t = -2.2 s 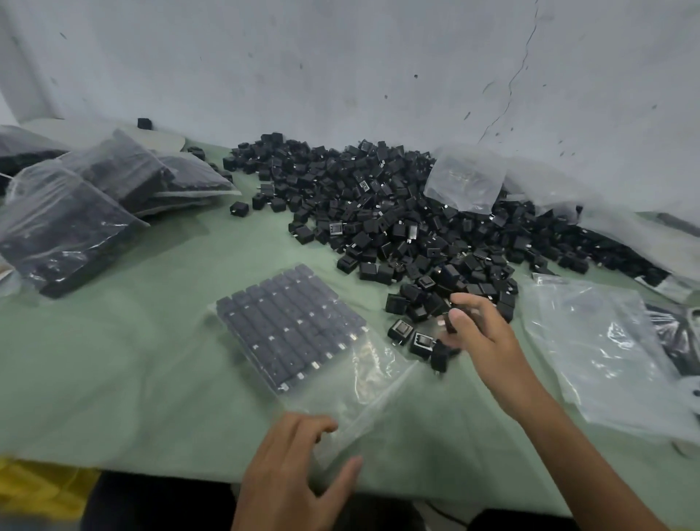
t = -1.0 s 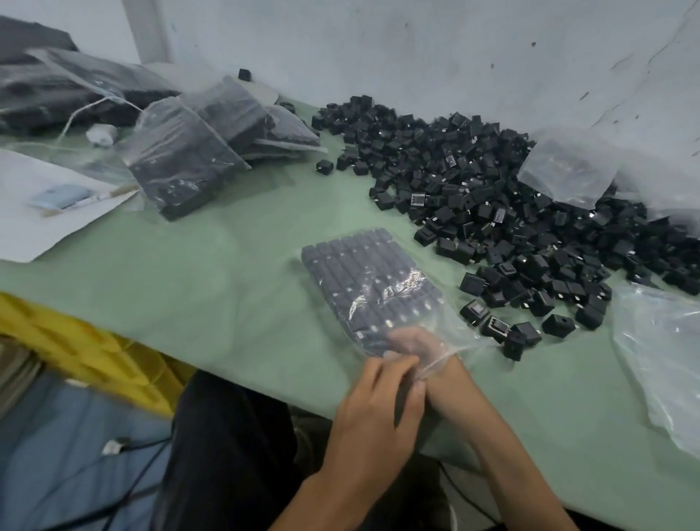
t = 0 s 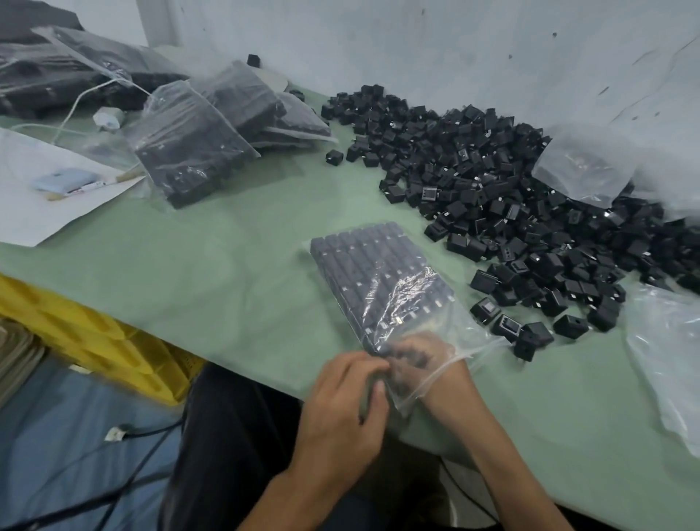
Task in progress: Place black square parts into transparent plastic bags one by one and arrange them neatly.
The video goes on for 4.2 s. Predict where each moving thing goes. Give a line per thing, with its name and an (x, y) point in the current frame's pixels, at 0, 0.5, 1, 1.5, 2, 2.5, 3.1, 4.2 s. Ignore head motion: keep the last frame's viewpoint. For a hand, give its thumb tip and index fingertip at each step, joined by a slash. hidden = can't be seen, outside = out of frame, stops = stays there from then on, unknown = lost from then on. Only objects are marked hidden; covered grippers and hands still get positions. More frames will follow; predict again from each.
black square part: (396, 359) (378, 352) (378, 352) (378, 352) hidden hidden hidden hidden
black square part: (506, 328) (506, 328) (535, 312) (453, 393) (413, 343) (394, 356) hidden hidden
black square part: (525, 347) (525, 347) (525, 347) (525, 347) (525, 347) (525, 347) (525, 347) (420, 357)
left hand: (379, 384)/(387, 365) (362, 362)/(377, 338) (361, 364)/(375, 340) (363, 364)/(377, 339) (364, 366)/(376, 339) (365, 365)/(377, 338) (359, 383)/(391, 344) (364, 381)/(391, 346)
right hand: (379, 365)/(380, 371) (455, 400)/(432, 398) (523, 318)/(523, 293) (451, 401)/(443, 382) (416, 341)/(412, 336) (399, 346)/(398, 337) (416, 389)/(403, 378) (424, 362)/(422, 350)

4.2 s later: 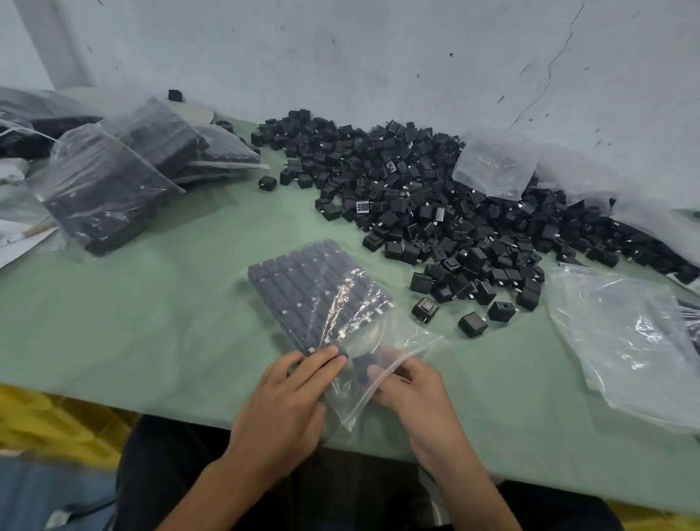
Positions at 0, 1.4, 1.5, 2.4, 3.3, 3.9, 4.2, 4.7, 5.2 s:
black square part: (366, 367) (353, 354) hidden hidden hidden hidden hidden hidden hidden
black square part: (424, 310) (424, 310) (424, 310) (468, 329) (363, 339) (365, 336) hidden hidden hidden
black square part: (472, 324) (472, 324) (472, 324) (472, 324) (472, 324) (472, 324) (472, 324) (471, 327) (426, 384)
left hand: (313, 401)/(338, 361) (333, 362)/(345, 342) (335, 359)/(345, 341) (338, 354)/(348, 340) (336, 355)/(346, 339) (344, 349)/(353, 334) (348, 345)/(362, 330) stops
right hand: (369, 371)/(366, 359) (366, 381)/(348, 366) (405, 393)/(384, 386) (465, 336)/(464, 322) (372, 345)/(361, 321) (365, 337)/(361, 329) (367, 341)/(359, 328) (460, 334)/(462, 315) (432, 383)/(419, 369)

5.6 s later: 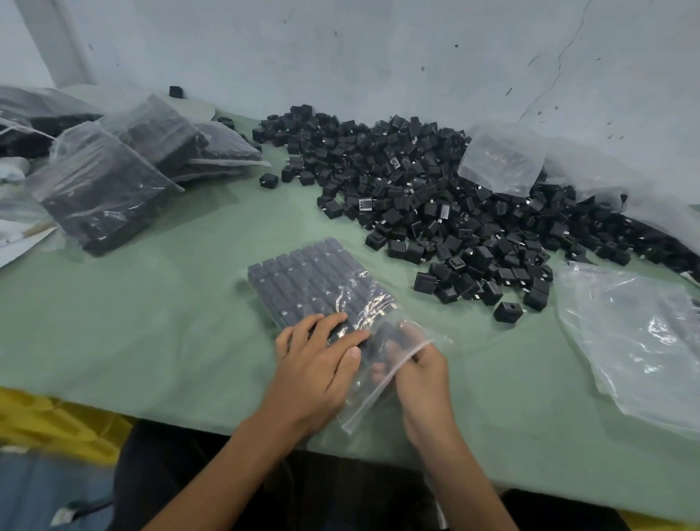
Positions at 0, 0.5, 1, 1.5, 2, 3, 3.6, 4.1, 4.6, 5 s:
black square part: (425, 282) (425, 282) (425, 282) (422, 279) (447, 297) (405, 351) hidden hidden hidden hidden
left hand: (348, 345)/(362, 329) (348, 348)/(361, 333) (361, 340)/(367, 327) (360, 339)/(369, 326) (358, 336)/(367, 324) (358, 337)/(366, 325) (358, 338)/(366, 326) (360, 337)/(368, 323) (380, 323)/(387, 311) (381, 320)/(388, 308)
right hand: (384, 345)/(384, 323) (377, 335)/(373, 322) (381, 344)/(372, 322) (423, 281)/(412, 261) (457, 288)/(448, 282) (399, 353)/(404, 351) (396, 342)/(397, 320) (392, 328)/(388, 328) (393, 345)/(388, 343) (453, 297)/(448, 283)

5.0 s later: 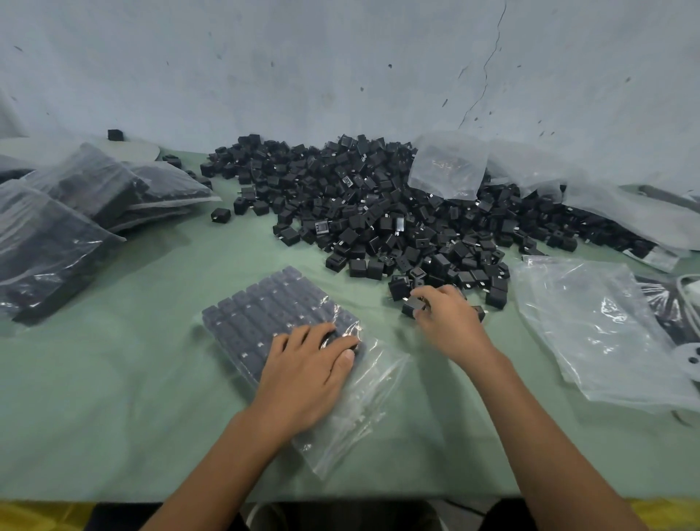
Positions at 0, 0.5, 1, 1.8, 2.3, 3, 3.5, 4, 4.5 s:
black square part: (413, 308) (437, 328) (392, 387) (386, 367) (381, 363) (369, 350) hidden hidden hidden
left hand: (345, 348)/(353, 332) (344, 349)/(352, 331) (345, 350)/(353, 332) (344, 351)/(352, 333) (343, 351)/(351, 333) (342, 351)/(351, 332) (389, 365)/(358, 352) (395, 359)/(405, 353) (391, 355)/(398, 351)
right hand: (417, 310)/(410, 297) (451, 319)/(436, 318) (381, 398)/(390, 378) (374, 370)/(382, 364) (372, 368)/(382, 361) (391, 359)/(391, 365) (389, 357)/(393, 330) (399, 358)/(397, 364) (396, 352)/(388, 349)

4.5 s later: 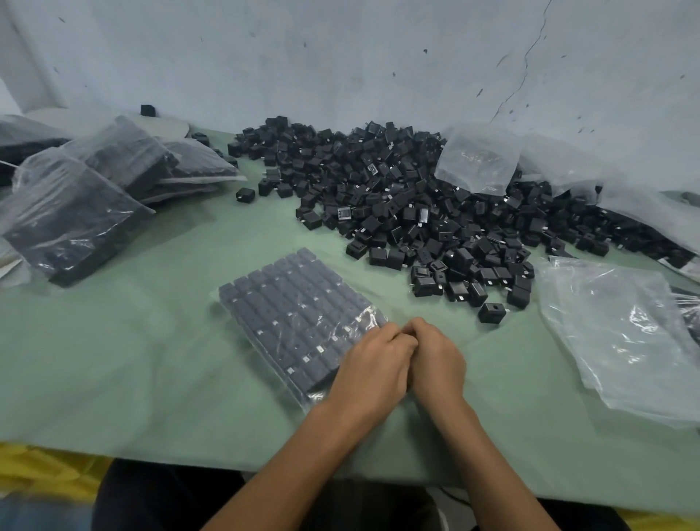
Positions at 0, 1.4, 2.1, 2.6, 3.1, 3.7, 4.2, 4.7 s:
black square part: (491, 313) (491, 313) (511, 312) (434, 394) (332, 392) (318, 410) (312, 412) (312, 412)
left hand: (408, 345)/(415, 341) (370, 321)/(358, 286) (348, 428)/(338, 405) (347, 423)/(344, 406) (341, 416)/(345, 405) (329, 448)/(328, 432) (302, 440)/(309, 400) (302, 439)/(313, 403)
right hand: (411, 343)/(404, 340) (392, 332)/(395, 332) (498, 320)/(508, 306) (435, 406)/(434, 384) (342, 414)/(333, 388) (335, 415)/(325, 406) (331, 412)/(321, 398) (373, 416)/(352, 419)

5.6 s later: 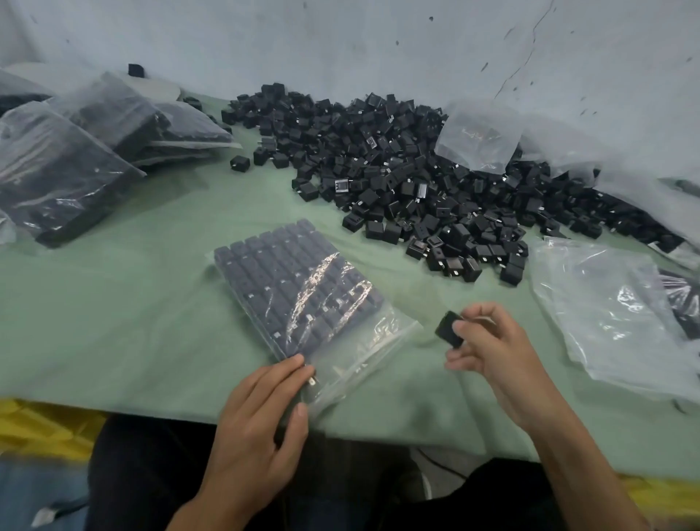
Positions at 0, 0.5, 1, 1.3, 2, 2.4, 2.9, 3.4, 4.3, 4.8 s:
black square part: (451, 328) (336, 368) (320, 364) (319, 362) hidden hidden hidden hidden hidden hidden
black square part: (453, 266) (453, 266) (453, 266) (453, 266) (453, 266) (434, 257) (434, 364) (337, 358) hidden hidden
left hand: (300, 402)/(308, 369) (299, 403)/(309, 369) (302, 405)/(306, 369) (300, 405)/(308, 368) (315, 400)/(327, 364) (320, 400)/(327, 368) (323, 404)/(326, 365) (329, 404)/(324, 356) (335, 382)/(339, 352) (340, 380)/(342, 352)
right hand: (454, 328)/(456, 317) (335, 379)/(341, 370) (329, 377)/(325, 353) (330, 375)/(321, 352) (403, 334)/(391, 331) (433, 264)/(435, 248) (430, 370)/(431, 345) (341, 369)/(333, 351) (354, 366)/(347, 362) (444, 271)/(451, 252)

